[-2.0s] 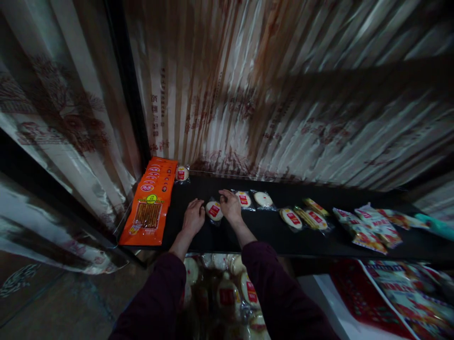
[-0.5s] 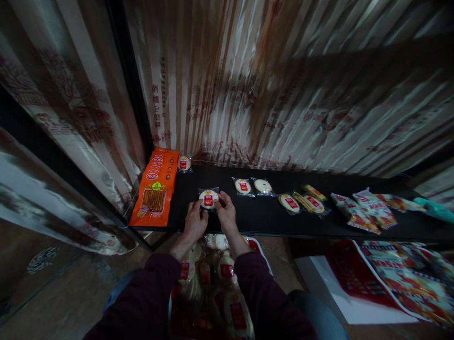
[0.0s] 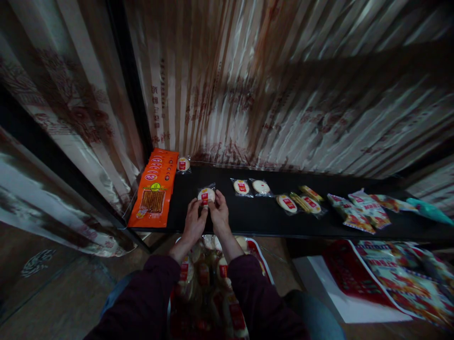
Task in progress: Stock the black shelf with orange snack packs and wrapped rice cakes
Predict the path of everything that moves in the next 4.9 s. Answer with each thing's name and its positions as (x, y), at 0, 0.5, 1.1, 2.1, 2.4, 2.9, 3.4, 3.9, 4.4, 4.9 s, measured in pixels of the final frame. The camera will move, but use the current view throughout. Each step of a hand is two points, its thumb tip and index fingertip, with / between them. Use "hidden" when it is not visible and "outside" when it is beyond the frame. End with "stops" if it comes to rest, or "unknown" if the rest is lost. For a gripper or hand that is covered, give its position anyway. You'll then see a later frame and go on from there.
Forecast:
round wrapped rice cake with red label: (206, 196) (201, 194) (196, 194) (195, 194) (195, 190) (195, 191) (189, 184) (187, 180) (186, 176) (185, 172)
left hand: (204, 208)/(204, 201) (201, 200)/(204, 201) (189, 199)/(195, 196) (190, 199)/(195, 197) (190, 198)/(192, 195) (192, 201)/(192, 194) (185, 194)/(186, 188) (185, 192)/(186, 184) (189, 190)/(188, 181) (189, 189)/(188, 180)
right hand: (210, 200)/(216, 190) (200, 204)/(203, 193) (203, 210)/(201, 196) (195, 206)/(198, 196) (196, 199)/(195, 193) (203, 197)/(197, 198) (196, 191)/(196, 184) (196, 188)/(194, 182) (195, 183)/(193, 178) (194, 179)/(193, 175)

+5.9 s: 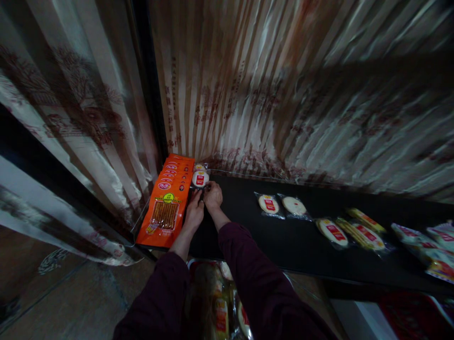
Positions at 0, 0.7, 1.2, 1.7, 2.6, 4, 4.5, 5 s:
round wrapped rice cake with red label: hidden hidden hidden hidden hidden hidden (225, 321) (228, 330)
left hand: (202, 202)/(204, 190) (201, 203)/(204, 192) (204, 216)/(212, 204) (212, 242)/(221, 228) (215, 313)/(211, 284) (216, 329)/(209, 295) outside/(223, 315) outside/(226, 323)
right hand: (208, 189)/(206, 185) (211, 193)/(206, 189) (213, 207)/(206, 203) (221, 231)/(212, 226) (227, 315)/(222, 288) (223, 319)/(220, 305) (243, 325)/(239, 312) (250, 330)/(246, 322)

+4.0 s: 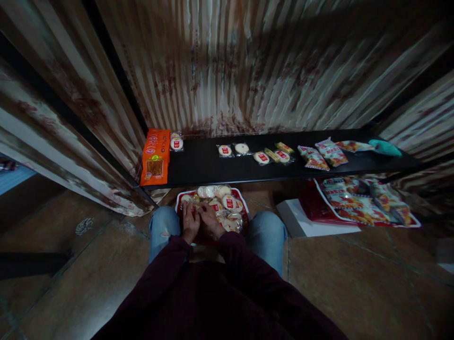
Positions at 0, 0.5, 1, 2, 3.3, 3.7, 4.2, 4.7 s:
left hand: (196, 213)/(191, 202) (202, 219)/(199, 207) (203, 220)/(200, 208) unknown
right hand: (198, 207)/(197, 204) (206, 204)/(206, 203) (208, 202)/(208, 203) (207, 200)/(201, 201) (204, 212)/(200, 204) (196, 213)/(198, 204) (205, 205)/(205, 200) (212, 204)/(210, 199)

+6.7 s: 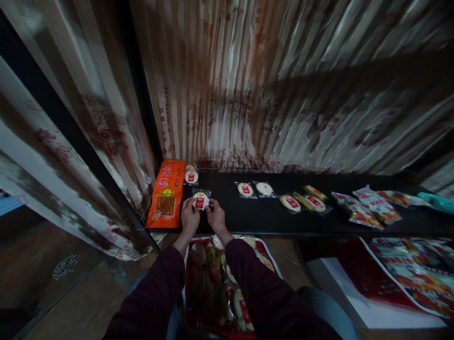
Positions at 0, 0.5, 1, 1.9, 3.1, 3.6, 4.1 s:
round wrapped rice cake with red label: (200, 200) (195, 191) (193, 186) stops
left hand: (197, 208)/(199, 200) (195, 200)/(195, 192) (196, 198)/(195, 188) (192, 198)/(193, 187) (193, 198)/(196, 189) (194, 204)/(197, 198) (201, 225)/(207, 216)
right hand: (207, 207)/(207, 200) (202, 197)/(202, 192) (201, 192)/(200, 186) (199, 188)/(198, 185) (199, 191)/(196, 188) (203, 200)/(198, 198) (208, 218)/(200, 215)

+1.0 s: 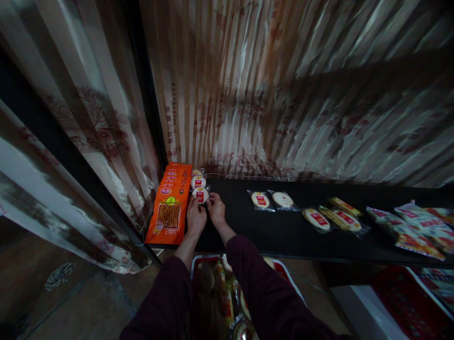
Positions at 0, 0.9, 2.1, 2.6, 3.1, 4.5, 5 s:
left hand: (203, 209)/(203, 197) (199, 207)/(199, 195) (200, 208)/(203, 197) (201, 215)/(205, 208) (209, 243)/(216, 231) unknown
right hand: (208, 201)/(208, 195) (206, 196)/(205, 193) (206, 200)/(203, 197) (211, 211)/(205, 209) (217, 234)/(208, 229) unknown

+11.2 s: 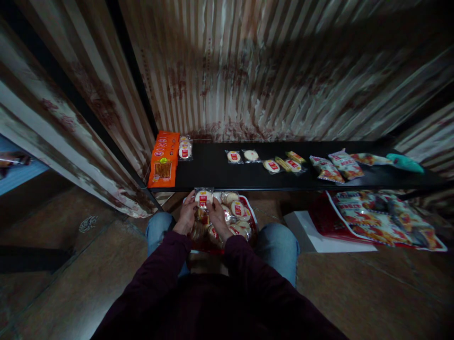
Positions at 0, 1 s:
round wrapped rice cake with red label: (204, 199) (197, 180)
left hand: (200, 204)/(196, 191) (193, 182)/(190, 179)
right hand: (208, 201)/(207, 196) (200, 185)/(202, 178)

